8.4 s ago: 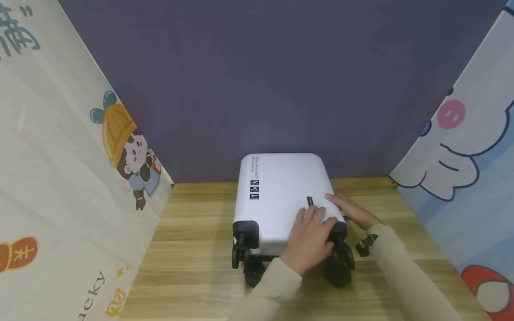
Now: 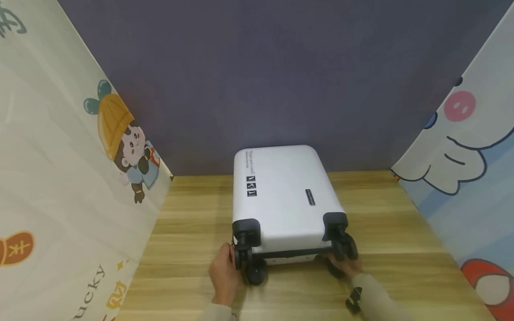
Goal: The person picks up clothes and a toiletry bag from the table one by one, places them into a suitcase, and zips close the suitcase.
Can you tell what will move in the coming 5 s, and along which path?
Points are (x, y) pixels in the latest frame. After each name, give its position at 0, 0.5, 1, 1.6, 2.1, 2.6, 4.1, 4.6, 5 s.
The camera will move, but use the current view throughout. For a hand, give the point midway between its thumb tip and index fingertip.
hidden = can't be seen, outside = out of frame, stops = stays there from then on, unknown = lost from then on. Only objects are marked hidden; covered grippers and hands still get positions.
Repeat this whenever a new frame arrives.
white hard-shell wheeled suitcase: (284, 202) (283, 200) (281, 201) (281, 199) (279, 203) (282, 205) (279, 203) (278, 203) (274, 203)
left hand: (233, 255) (232, 255) (235, 259) (234, 253) (226, 249) (217, 241) (209, 216) (208, 216) (204, 219)

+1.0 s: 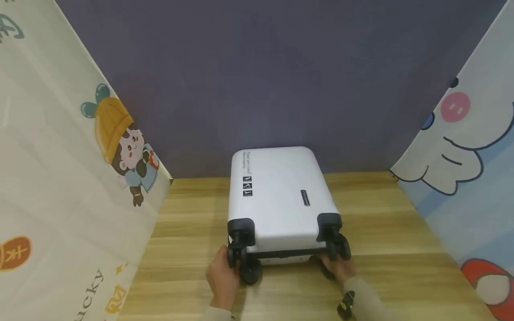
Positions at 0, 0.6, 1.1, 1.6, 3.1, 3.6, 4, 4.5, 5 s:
left hand: (234, 261) (233, 256) (225, 252) (216, 244) (208, 219) (207, 219) (203, 221) (205, 220) (202, 228)
right hand: (327, 257) (324, 257) (318, 265) unknown

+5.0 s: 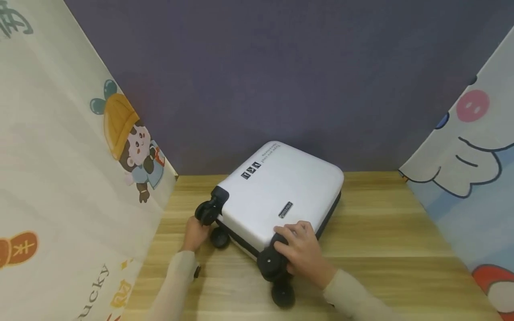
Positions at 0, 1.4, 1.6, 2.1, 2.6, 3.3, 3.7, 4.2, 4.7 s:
white hard-shell wheeled suitcase: (280, 200) (285, 205) (285, 206) (286, 205) (286, 205) (286, 205) (293, 186) (290, 185) (282, 201)
left hand: (209, 223) (221, 245) (220, 242) (219, 244) (221, 258) (249, 267) (260, 248) (251, 242) (238, 252)
right hand: (283, 253) (262, 247) (256, 236) (256, 227) (259, 226) (268, 221) (335, 196) (334, 228) (307, 256)

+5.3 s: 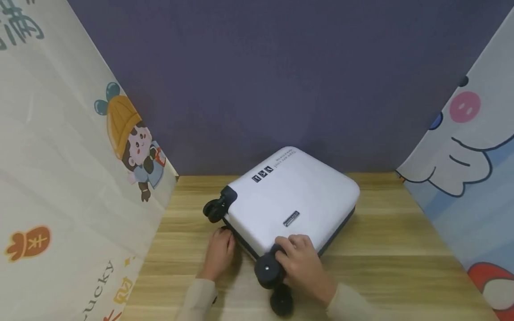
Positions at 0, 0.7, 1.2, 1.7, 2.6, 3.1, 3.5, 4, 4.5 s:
white hard-shell wheeled suitcase: (291, 204) (308, 203) (306, 202) stops
left hand: (233, 241) (239, 210) (243, 205) (240, 223) (239, 244) (245, 255) stops
right hand: (282, 267) (254, 249) (246, 232) (244, 223) (242, 219) (241, 218) (241, 218) (263, 207) (334, 182)

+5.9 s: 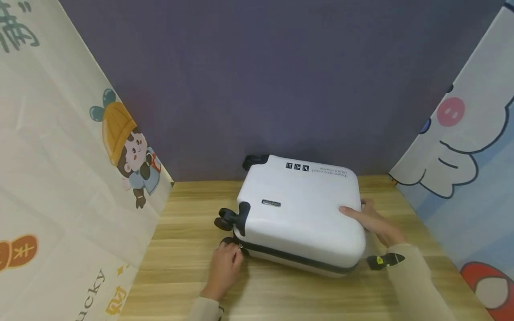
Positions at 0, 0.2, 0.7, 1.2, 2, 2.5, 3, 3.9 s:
white hard-shell wheeled suitcase: (300, 211) (298, 215) (298, 221) (294, 226) (285, 231) stops
left hand: (239, 258) (234, 254) (228, 239) (224, 223) (225, 207) (226, 202) stops
right hand: (357, 204) (357, 215) (349, 229) (349, 274) (317, 316) (302, 301) (311, 223) (301, 176)

